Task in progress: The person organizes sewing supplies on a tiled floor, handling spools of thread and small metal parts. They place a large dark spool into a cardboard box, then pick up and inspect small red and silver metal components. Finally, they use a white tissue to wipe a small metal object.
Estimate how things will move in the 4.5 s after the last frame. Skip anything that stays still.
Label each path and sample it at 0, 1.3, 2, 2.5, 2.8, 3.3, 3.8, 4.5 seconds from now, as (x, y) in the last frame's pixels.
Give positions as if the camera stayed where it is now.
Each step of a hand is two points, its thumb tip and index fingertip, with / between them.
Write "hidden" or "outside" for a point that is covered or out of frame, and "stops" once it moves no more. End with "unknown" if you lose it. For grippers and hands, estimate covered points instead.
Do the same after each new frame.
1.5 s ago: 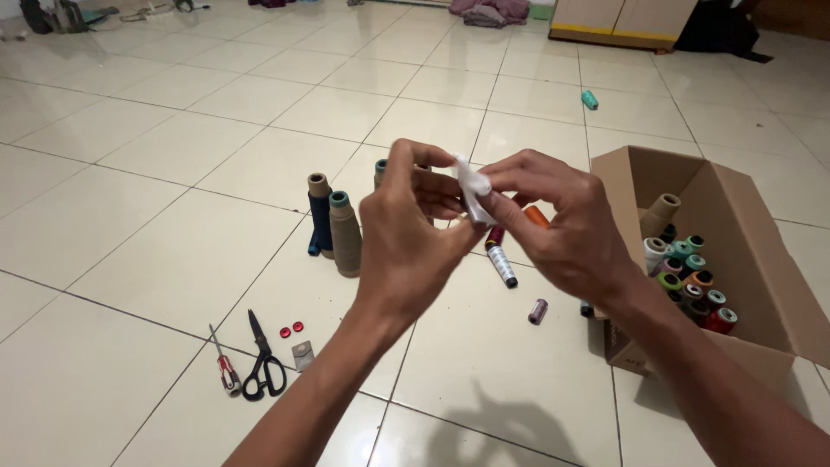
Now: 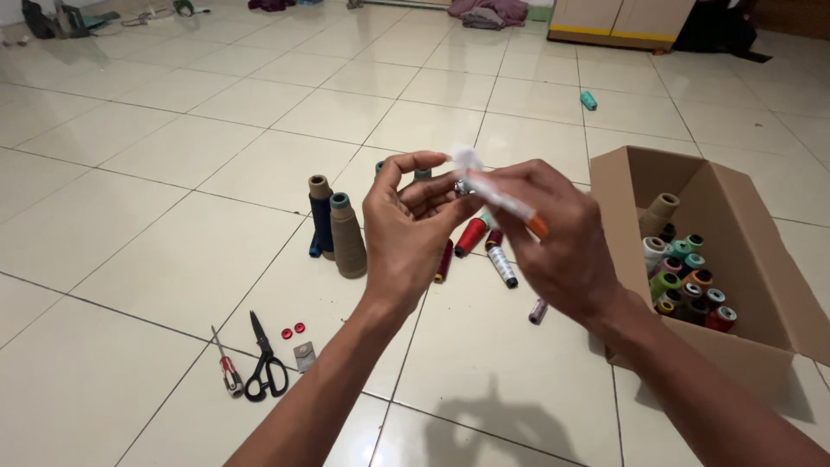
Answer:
white tissue: (490, 189) (500, 194) (509, 208) (511, 207) (522, 197) (518, 192) (508, 190) (504, 192)
small silver metal bobbin case: (463, 187) (470, 196) (479, 196) (478, 191) (482, 194) (476, 199) (476, 201) (469, 197)
left hand: (474, 194)/(443, 157) (478, 207)/(445, 162) (489, 205)/(479, 179) (485, 202)/(462, 166) (485, 214)/(477, 187) (480, 216)/(475, 198) (483, 212)/(477, 196) (476, 205)/(468, 193)
right hand: (490, 209)/(475, 184) (513, 193)/(497, 177) (506, 192)/(487, 202) (508, 195)/(488, 199) (511, 194)/(498, 205) (502, 198)/(492, 207) (497, 204)/(490, 193) (498, 205)/(485, 191)

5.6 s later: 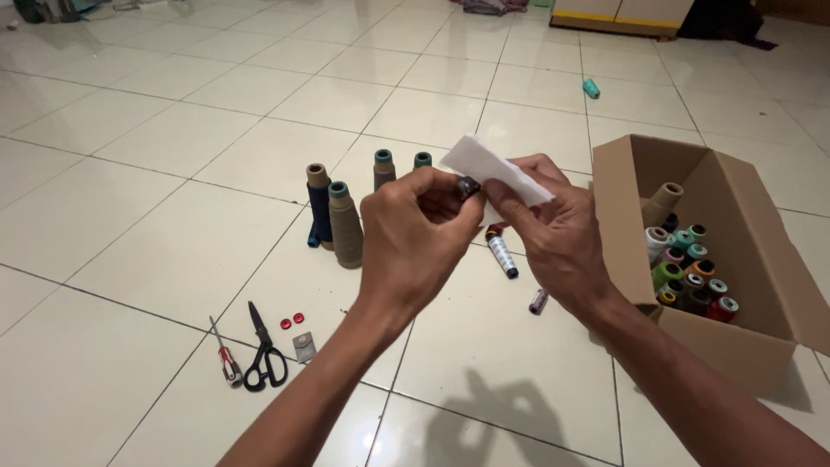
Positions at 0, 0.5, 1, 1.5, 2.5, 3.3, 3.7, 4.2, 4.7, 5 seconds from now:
white tissue: (494, 173) (487, 177) (493, 175) (518, 161) (521, 168) (515, 179) (513, 170) (510, 171) (508, 183) (505, 189)
small silver metal bobbin case: (467, 187) (462, 188) (465, 171) (480, 174) (472, 184) (476, 195) (476, 186) (479, 189) (469, 188) (469, 189)
left hand: (477, 196)/(467, 195) (473, 197)/(465, 203) (475, 174)/(464, 152) (484, 188)/(476, 167) (457, 182)/(480, 162) (463, 186)/(479, 191) (481, 200)/(473, 160) (482, 206)/(459, 154) (476, 202)/(457, 161) (477, 202)/(461, 163)
right hand: (495, 190)/(478, 182) (485, 193)/(472, 180) (485, 193)/(473, 191) (513, 172)/(501, 167) (517, 176)/(501, 180) (502, 188)/(489, 199) (514, 174)/(498, 181) (506, 179)/(493, 181) (493, 185)/(484, 179) (489, 186)/(484, 186)

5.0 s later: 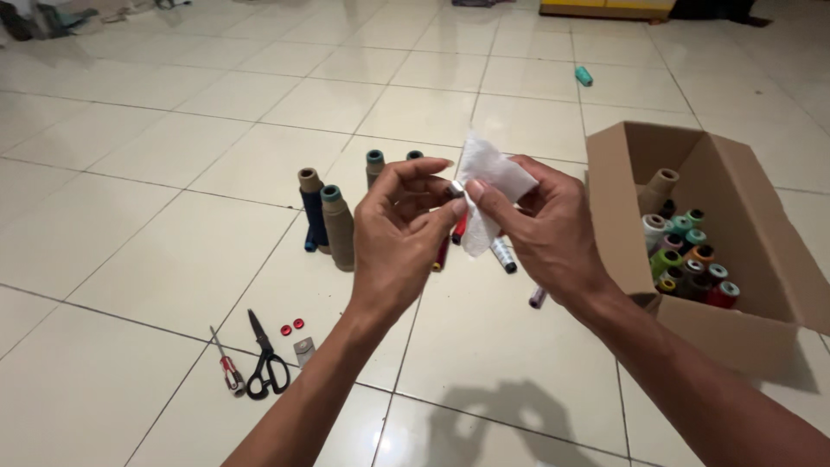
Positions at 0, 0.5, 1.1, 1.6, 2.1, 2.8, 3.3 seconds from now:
white tissue: (492, 188) (487, 199) (482, 207) (474, 202) (496, 184) (485, 210) (480, 217)
small silver metal bobbin case: (455, 189) (456, 203) (450, 212) (446, 211) (445, 189) (450, 206) (451, 222)
left hand: (463, 202)/(446, 164) (457, 214)/(449, 179) (450, 223)/(441, 192) (448, 218)/(437, 194) (448, 200)/(442, 178) (456, 216)/(447, 193) (463, 234)/(449, 216)
right hand: (474, 186)/(471, 186) (473, 203)/(474, 201) (468, 211)/(466, 205) (466, 210)/(465, 197) (484, 179)/(483, 177) (468, 205)/(468, 203) (464, 215)/(463, 219)

